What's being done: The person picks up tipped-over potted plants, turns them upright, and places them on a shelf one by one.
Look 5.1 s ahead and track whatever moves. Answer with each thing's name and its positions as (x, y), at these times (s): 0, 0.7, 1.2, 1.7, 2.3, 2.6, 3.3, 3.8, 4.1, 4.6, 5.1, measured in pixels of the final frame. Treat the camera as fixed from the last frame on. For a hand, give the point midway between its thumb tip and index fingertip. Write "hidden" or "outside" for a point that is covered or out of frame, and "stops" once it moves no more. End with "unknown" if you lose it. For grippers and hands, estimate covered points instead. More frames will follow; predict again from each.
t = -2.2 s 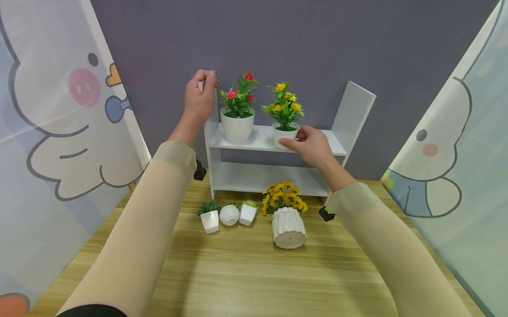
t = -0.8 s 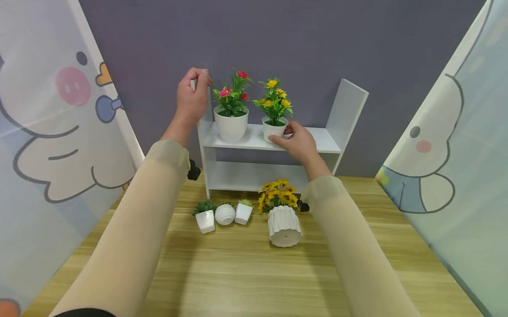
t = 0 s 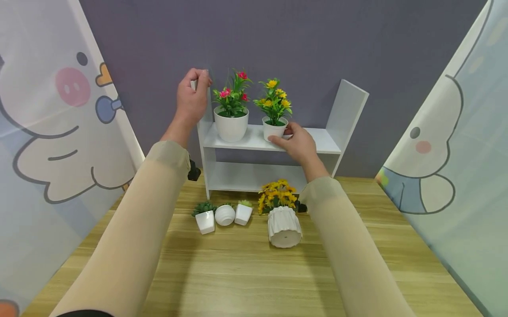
right hand: (278, 131) (294, 131) (301, 186) (302, 220) (292, 225) (292, 226) (288, 224) (290, 225) (292, 226) (296, 226) (297, 225)

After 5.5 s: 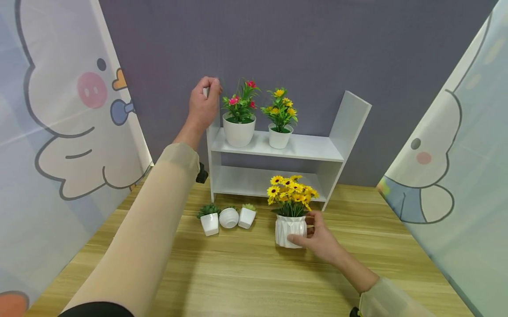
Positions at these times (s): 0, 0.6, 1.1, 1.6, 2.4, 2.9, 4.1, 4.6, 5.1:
sunflowers in ribbed white pot: (291, 212) (291, 216) (293, 216) (295, 214) (293, 214) (293, 214) (307, 188) (320, 160) (328, 132)
right hand: (299, 230) (296, 237) (296, 231) (290, 229) (288, 232) (289, 231) (308, 208) (319, 184) (326, 157)

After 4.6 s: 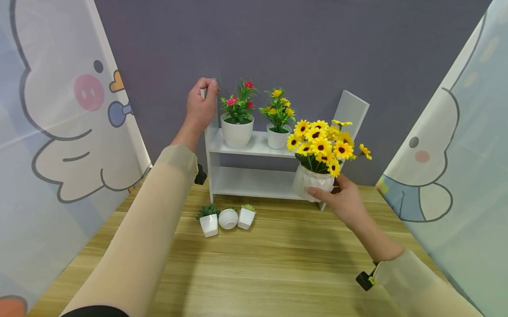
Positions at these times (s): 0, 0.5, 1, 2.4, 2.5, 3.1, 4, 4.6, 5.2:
sunflowers in ribbed white pot: (318, 159) (326, 132) (324, 123) (321, 121) stops
right hand: (318, 183) (324, 157) (321, 145) (316, 141) (318, 140) (321, 139) (322, 136) (323, 135) (328, 145)

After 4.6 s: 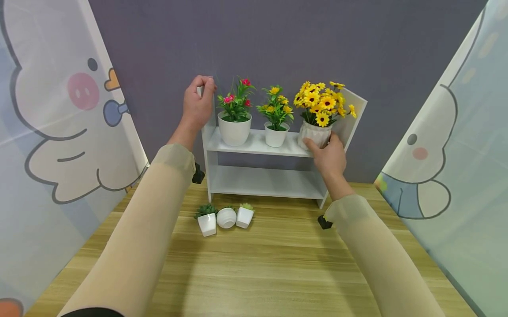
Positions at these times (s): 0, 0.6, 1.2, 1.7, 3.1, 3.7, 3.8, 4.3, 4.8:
right hand: (321, 133) (326, 143) (315, 176) (302, 213) (248, 223) (243, 219) (243, 219) (245, 220) (252, 219)

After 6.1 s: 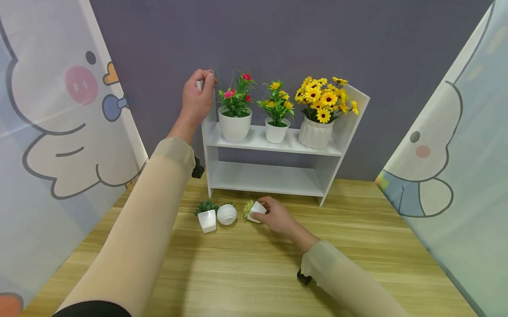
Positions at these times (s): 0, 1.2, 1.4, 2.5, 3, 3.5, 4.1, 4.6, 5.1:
light green succulent in angular white pot: (255, 211) (257, 212) (257, 213) (268, 204) (288, 192) (306, 186) (310, 184) stops
right hand: (253, 211) (259, 216) (260, 218) (269, 207) (292, 193) (310, 188) (316, 188) stops

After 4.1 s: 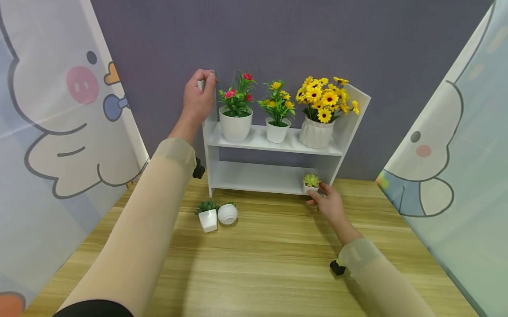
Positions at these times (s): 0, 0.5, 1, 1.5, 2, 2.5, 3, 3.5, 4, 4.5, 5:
right hand: (317, 188) (318, 189) (318, 188) (319, 190) (312, 205) (286, 220) (264, 223) (242, 224) (231, 218) (227, 215) (230, 219)

